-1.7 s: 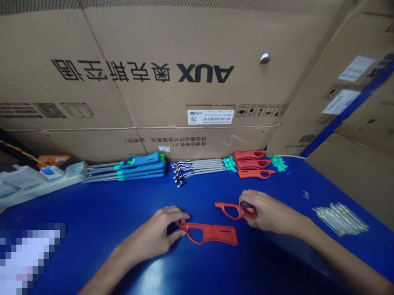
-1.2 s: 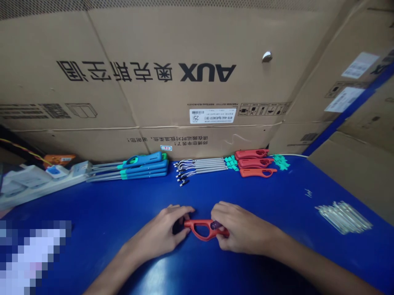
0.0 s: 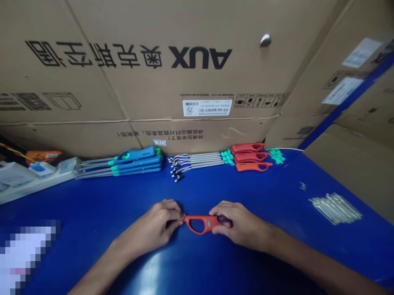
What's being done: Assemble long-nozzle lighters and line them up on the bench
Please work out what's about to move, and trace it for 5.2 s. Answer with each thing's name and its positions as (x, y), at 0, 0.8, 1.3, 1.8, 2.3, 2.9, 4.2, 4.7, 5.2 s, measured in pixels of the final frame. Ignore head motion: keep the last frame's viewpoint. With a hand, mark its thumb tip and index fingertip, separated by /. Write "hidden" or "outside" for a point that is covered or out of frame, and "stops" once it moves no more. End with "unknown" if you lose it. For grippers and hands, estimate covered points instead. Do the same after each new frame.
red lighter casing half (inner side): (208, 226) (207, 209) (200, 189) (209, 202) (262, 185) (270, 177) (256, 165) stops
red lighter casing half (cover): (208, 223) (207, 206) (200, 186) (209, 199) (263, 184) (271, 175) (256, 163) stops
small red-handled screwdriver: (222, 219) (239, 213) (216, 220) (219, 219) (221, 218) (221, 218) (221, 218) (221, 220) (225, 199)
blue long-nozzle lighter: hidden hidden hidden hidden hidden hidden hidden (139, 161) (138, 171)
left hand: (182, 220)/(187, 227) (179, 211)/(186, 211) (171, 197)/(173, 205) (183, 218)/(192, 208) (186, 218)/(193, 207) (187, 218)/(194, 214) (162, 188)/(164, 185) unknown
right hand: (218, 231)/(214, 224) (231, 210)/(234, 218) (211, 227)/(216, 219) (210, 209)/(202, 204) (269, 173)/(268, 171) (281, 183)/(274, 181) (256, 179)/(256, 179) (233, 224)/(225, 219) (233, 200)/(234, 206)

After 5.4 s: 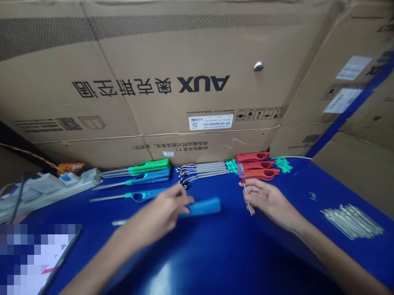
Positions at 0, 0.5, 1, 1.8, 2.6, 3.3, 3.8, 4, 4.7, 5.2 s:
small red-handled screwdriver: (244, 184) (236, 200) (236, 201) (234, 204) stops
blue long-nozzle lighter body: (197, 207) (211, 223) (210, 223) (210, 223) (222, 223) stops
metal nozzle tube with wires: (123, 222) (155, 225) stops
left hand: (181, 203)/(194, 207) (209, 233)/(212, 218) (208, 232)/(211, 218) (208, 233)/(211, 218) (233, 235)/(234, 217) (231, 230)/(232, 220) stops
right hand: (243, 193)/(242, 189) (226, 212)/(230, 212) (228, 210)/(231, 212) (234, 211)/(228, 196) (236, 211)/(229, 194) (233, 213)/(226, 199) (231, 210)/(227, 192) (237, 210)/(229, 193) stops

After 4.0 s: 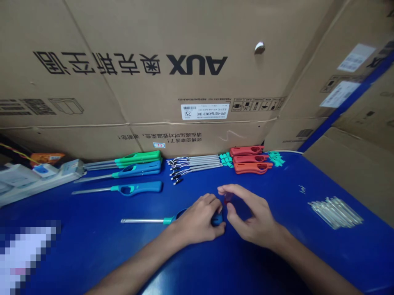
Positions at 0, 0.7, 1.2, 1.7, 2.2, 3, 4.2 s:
small red-handled screwdriver: (227, 199) (226, 197) (227, 199) (224, 202) (226, 199) (249, 184) (241, 207)
blue long-nozzle lighter body: (215, 219) (216, 219) (216, 219) (216, 220) (216, 219) (185, 216) (217, 226)
left hand: (223, 225)/(222, 216) (223, 225)/(222, 214) (223, 224)/(222, 214) (223, 223)/(221, 214) (223, 224)/(223, 214) (223, 219)/(219, 220) (222, 202)/(220, 217)
right hand: (229, 205)/(221, 188) (228, 204)/(223, 186) (229, 206)/(223, 187) (224, 207)/(218, 193) (228, 202)/(221, 191) (246, 186)/(249, 168) (234, 205)/(234, 211)

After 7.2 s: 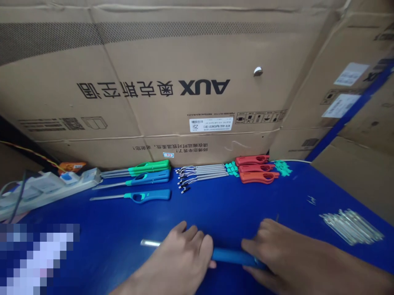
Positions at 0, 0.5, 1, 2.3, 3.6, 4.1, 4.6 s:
small red-handled screwdriver: hidden hidden hidden hidden (234, 217) (243, 220) (234, 239)
blue long-nozzle lighter body: (233, 256) (275, 280) (297, 256) (217, 228) (221, 240) (220, 238) (218, 241)
blue lighter casing cover: hidden hidden hidden (220, 225) (218, 217) (239, 212) (247, 214)
metal nozzle tube with wires: (153, 243) (209, 264) (236, 226) (163, 222) (189, 234) (149, 238) (153, 238)
green lighter trigger: hidden hidden hidden hidden (217, 238) (208, 238) hidden
clear gas tube: hidden hidden hidden hidden hidden (229, 231) (219, 233)
left hand: (213, 261)/(204, 262) (181, 265)/(180, 269) (169, 235)/(181, 227) (198, 225)/(202, 228) (195, 236)/(198, 240) (200, 241)/(204, 226) (207, 235)/(212, 237)
right hand: (252, 265)/(254, 261) (292, 289)/(296, 286) (309, 262)/(308, 266) (226, 233)/(223, 222) (220, 214)/(220, 221) (232, 226)/(226, 218) (224, 237)/(221, 239)

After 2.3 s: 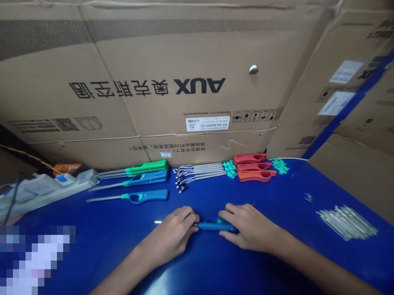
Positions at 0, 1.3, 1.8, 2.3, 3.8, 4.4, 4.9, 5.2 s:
small red-handled screwdriver: hidden (231, 216) (240, 219) (231, 238) (352, 239) (250, 230) (223, 245) (224, 244)
blue long-nozzle lighter body: (214, 227) (218, 238) (218, 237) (216, 240) (219, 239) (216, 240) (208, 246) (206, 244)
blue lighter casing cover: (215, 225) (213, 217) (234, 211) (242, 213) stops
metal nozzle tube with wires: (160, 222) (187, 234) (145, 238) (150, 239) (152, 242) (183, 238) (144, 244) (144, 242)
green lighter trigger: hidden (214, 237) (206, 237) hidden hidden (204, 242) (205, 240) (204, 237)
clear gas tube: hidden hidden (226, 230) (216, 232) (326, 226) hidden hidden hidden
left hand: (195, 225)/(200, 227) (192, 236)/(195, 240) (197, 240)/(201, 225) (204, 235)/(209, 236) (208, 236)/(212, 237) (187, 244)/(192, 240) (193, 235)/(198, 240) (192, 230)/(198, 237)
right hand: (223, 232)/(221, 221) (217, 213)/(217, 220) (229, 225)/(223, 217) (221, 236)/(218, 238) (322, 224)/(329, 230) (238, 231)/(235, 230) (216, 245)/(214, 249) (217, 242)/(215, 246)

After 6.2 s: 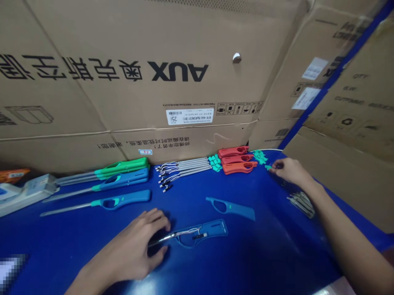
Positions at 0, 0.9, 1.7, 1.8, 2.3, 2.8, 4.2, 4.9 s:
small red-handled screwdriver: (279, 166) (212, 235) (203, 232) (203, 233) (219, 219) (210, 195) hidden hidden
blue long-nozzle lighter body: (202, 232) (193, 236) (190, 234) (190, 235) (201, 235) stops
metal nozzle tube with wires: (159, 241) (162, 228) (170, 227) (170, 227) (142, 202) (155, 209) (184, 177) (188, 177)
left hand: (162, 243)/(168, 233) (168, 230)/(171, 231) (176, 230)/(175, 231) (176, 230)/(175, 231) (151, 205)/(154, 202) (167, 202)/(167, 196) (167, 207)/(170, 196) (184, 184)/(179, 181)
right hand: (270, 168)/(273, 170) (204, 240)/(201, 237) (201, 235)/(200, 237) (201, 236)/(200, 237) (208, 217)/(205, 211) (186, 203)/(181, 199) (198, 175)/(196, 177) (198, 175)/(195, 178)

